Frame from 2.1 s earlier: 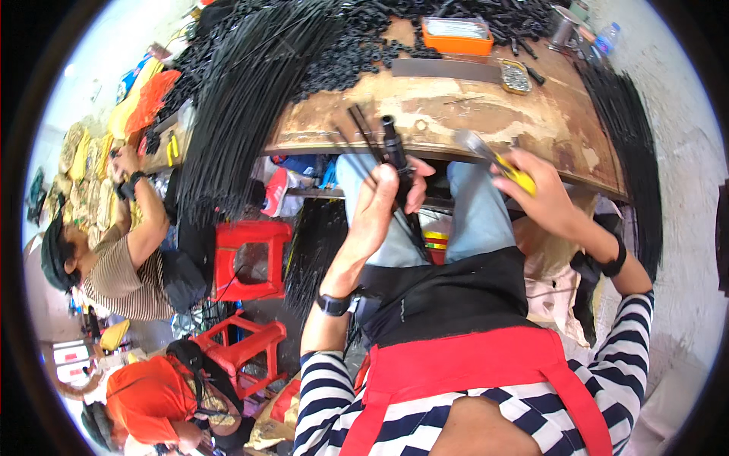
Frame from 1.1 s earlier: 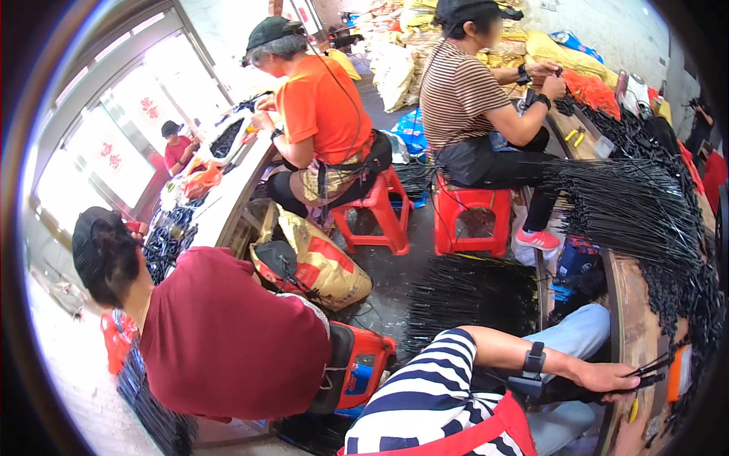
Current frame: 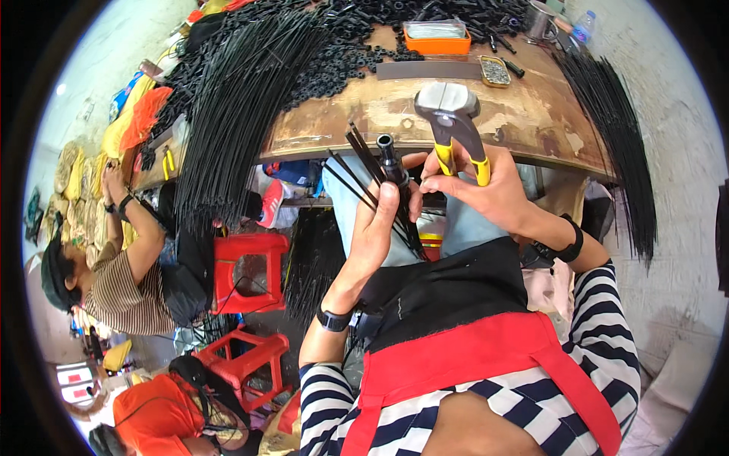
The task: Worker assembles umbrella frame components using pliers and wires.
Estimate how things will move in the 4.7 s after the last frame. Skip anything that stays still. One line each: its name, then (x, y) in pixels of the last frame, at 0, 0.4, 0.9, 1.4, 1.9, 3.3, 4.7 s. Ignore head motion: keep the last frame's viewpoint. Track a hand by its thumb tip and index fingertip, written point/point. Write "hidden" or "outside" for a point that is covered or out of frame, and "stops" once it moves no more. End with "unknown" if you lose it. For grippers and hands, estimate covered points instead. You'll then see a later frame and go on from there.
yellow-handled pliers: (456, 135) (469, 157) (470, 175) (467, 141) (474, 193) (494, 217) (547, 125)
black umbrella rib assembly with runner: (393, 192) (406, 198) (410, 198) (403, 191) (400, 189) (407, 202) (256, 198)
left hand: (388, 180)/(419, 159) (405, 187)/(434, 169) (418, 189)/(434, 166) (400, 179)/(428, 155) (389, 174)/(433, 164) (411, 194)/(438, 171) (192, 188)/(215, 150)
right hand: (434, 184)/(431, 170) (439, 189)/(433, 172) (446, 185)/(443, 160) (435, 187)/(437, 166) (509, 203)/(477, 172) (511, 229)/(486, 225) (520, 161)/(518, 128)

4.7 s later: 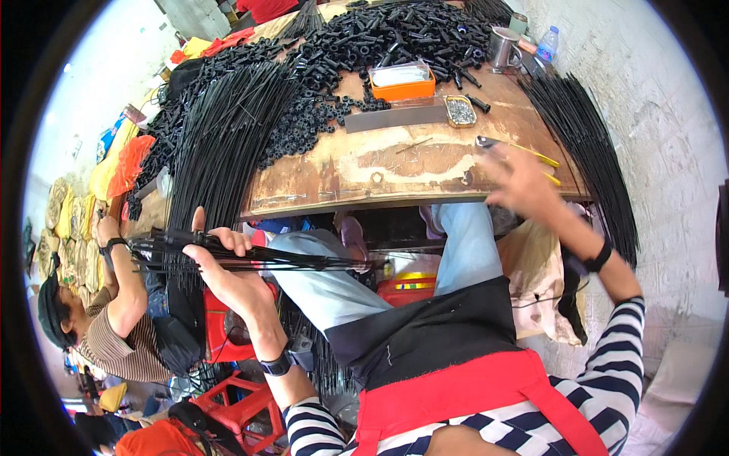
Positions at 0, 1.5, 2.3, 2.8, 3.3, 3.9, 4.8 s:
black umbrella rib assembly with runner: (245, 255) (418, 257) (414, 264) (365, 246) (366, 239) (412, 242) (458, 235)
small black plastic notch cap: hidden hidden hidden hidden (333, 121) (416, 189) (478, 198)
left hand: (185, 248)/(203, 209) (421, 245)/(411, 235) (419, 258)/(407, 245) (370, 243)/(369, 234) (371, 248)/(366, 247) (421, 227)/(421, 195) (470, 223)/(468, 210)
right hand: (491, 196)/(487, 165) (421, 245)/(430, 230) (436, 255)/(436, 235) (373, 222)/(377, 217) (338, 128)/(331, 121) (434, 190)/(420, 180) (483, 209)/(487, 197)

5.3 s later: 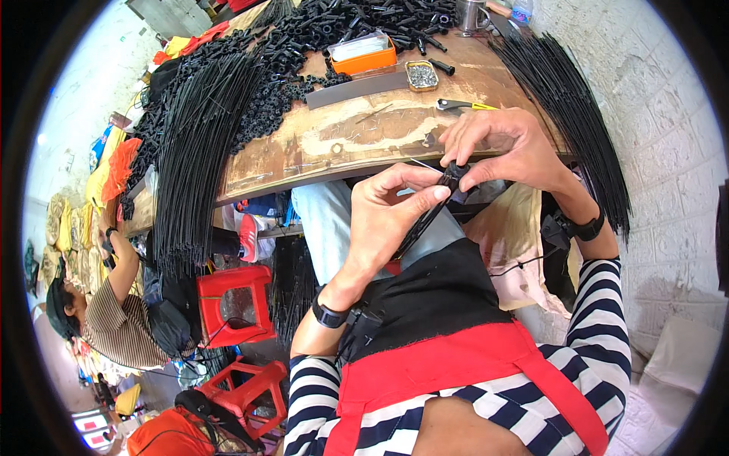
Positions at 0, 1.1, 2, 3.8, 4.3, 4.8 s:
yellow-handled pliers: (475, 107) (475, 107) (475, 107) (400, 185) (376, 185) (420, 256)
black umbrella rib assembly with runner: (431, 211) (332, 216) (329, 187) (333, 238) (336, 232) (349, 246)
small black plastic notch cap: (454, 170) (290, 173) (292, 134) (309, 203) (321, 203) (349, 236)
left hand: (443, 194)/(442, 178) (318, 193)/(276, 161) (306, 149)/(291, 124) (334, 203)/(327, 189) (344, 208)/(343, 172) (372, 253)/(374, 213)
right hand: (466, 185)/(460, 160) (342, 219)/(333, 206) (331, 192)/(331, 185) (413, 195)/(407, 182) (418, 177)/(366, 152) (436, 293)/(421, 252)

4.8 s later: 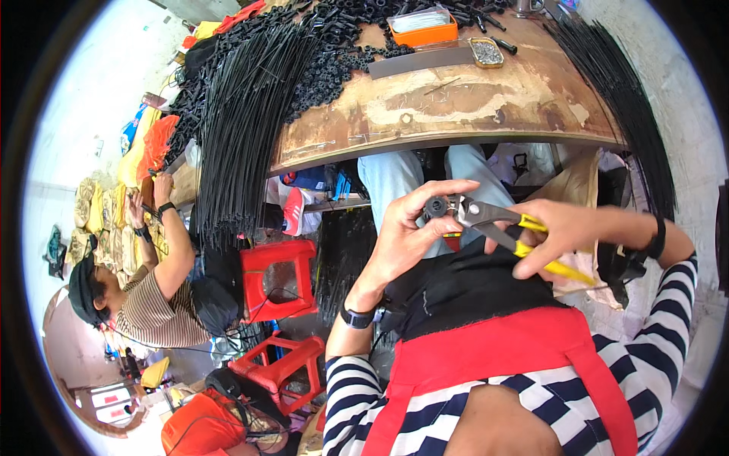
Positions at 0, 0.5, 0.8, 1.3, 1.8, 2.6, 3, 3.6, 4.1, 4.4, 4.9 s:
yellow-handled pliers: (515, 230) (522, 219) (520, 184) (508, 197) (491, 187) (499, 113) (472, 57) (489, 22) (536, 118) (543, 117) (545, 129)
black umbrella rib assembly with runner: (436, 217) (444, 198) (435, 198) (429, 197) (430, 199) (402, 170) (412, 155) (434, 181) (455, 183) (464, 185) (462, 182)
small black plastic notch cap: (436, 206) (442, 184) (427, 167) (418, 169) (420, 170) (354, 140) (381, 134) (427, 160) (457, 152) (467, 152) (465, 152)
left hand: (460, 225)/(463, 184) (460, 199)/(468, 170) (452, 178)/(458, 149) (438, 179)/(448, 150) (437, 177)/(446, 159) (369, 140)/(372, 120) (396, 131)/(400, 116) (437, 162)/(439, 140) (451, 154)/(468, 131) (461, 154)/(479, 137) (461, 154)/(475, 135)
right hand: (520, 270)/(502, 228) (541, 267)/(521, 230) (546, 216)/(546, 177) (548, 223)/(529, 219) (510, 204)/(510, 198) (515, 123)/(510, 107) (504, 59)/(494, 52) (482, 53)/(480, 55) (486, 154)/(481, 138) (492, 159)/(486, 137) (489, 158)/(485, 143)

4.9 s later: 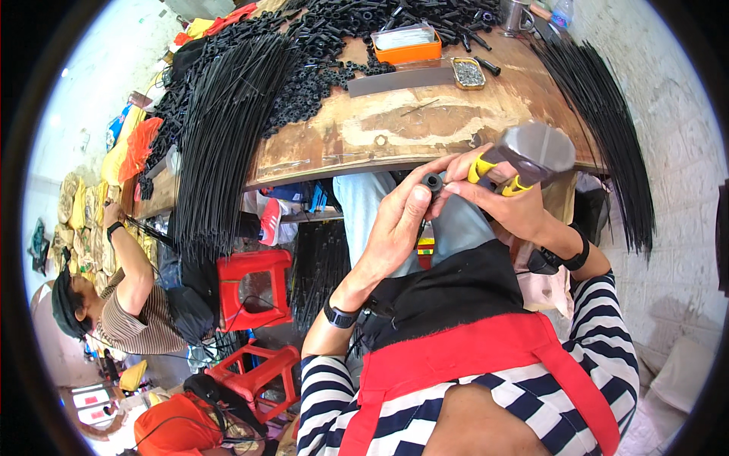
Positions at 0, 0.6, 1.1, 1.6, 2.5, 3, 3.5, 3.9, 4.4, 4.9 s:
yellow-handled pliers: (513, 166) (487, 160) (471, 194) (472, 198) (473, 195) (482, 204) (537, 118) (530, 100) (536, 124) (537, 119)
black umbrella rib assembly with runner: (427, 212) (406, 205) (379, 206) (392, 208) (390, 209) (406, 208) (141, 252) hidden hidden hidden
small black plastic notch cap: (432, 182) (407, 173) (369, 160) (393, 163) (383, 165) (397, 180) hidden hidden hidden hidden
left hand: (427, 186)/(444, 163) (403, 177)/(421, 145) (367, 162)/(406, 149) (379, 164)/(413, 171) (372, 173)/(410, 156) (394, 185)/(421, 170) (39, 204)/(66, 139) (298, 222)/(306, 221) (321, 264)/(324, 256) (454, 238)/(476, 227)
right hand: (456, 188)/(453, 173) (428, 178)/(424, 156) (487, 210)/(485, 203) (492, 216)/(470, 187) (493, 213)/(468, 188) (499, 224)/(473, 194) (549, 136)/(549, 129) (545, 113)/(542, 99) (547, 130)/(549, 125) (585, 143)/(580, 138)

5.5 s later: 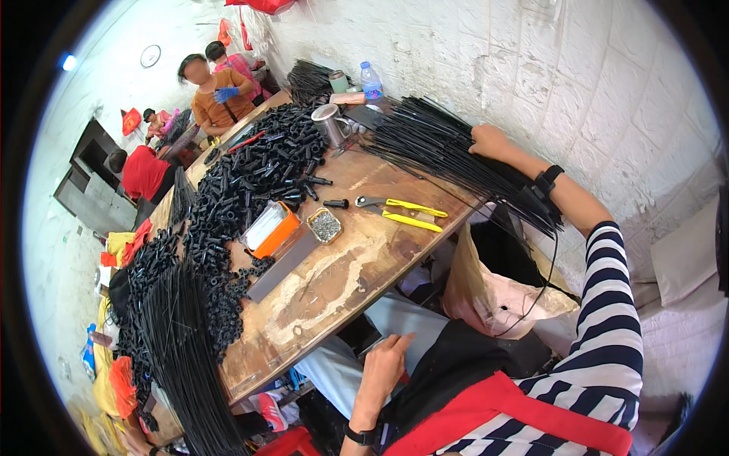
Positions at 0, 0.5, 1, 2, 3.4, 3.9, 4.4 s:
bunch of thin black umbrella ribs: hidden (490, 130) (448, 109) (235, 199) (253, 337) (270, 342) (237, 287)
left hand: (403, 350)/(411, 336) (400, 355)/(404, 345) (394, 357)/(401, 342) (276, 308)/(271, 280) (261, 344)/(276, 314) (280, 351)/(298, 324) (246, 321)/(280, 296)
right hand: (473, 150)/(479, 142) (471, 121)/(480, 124) (470, 106)/(476, 105) (188, 183)/(211, 184) (190, 298)/(189, 303) (226, 327)/(216, 329) (248, 325)/(240, 319)

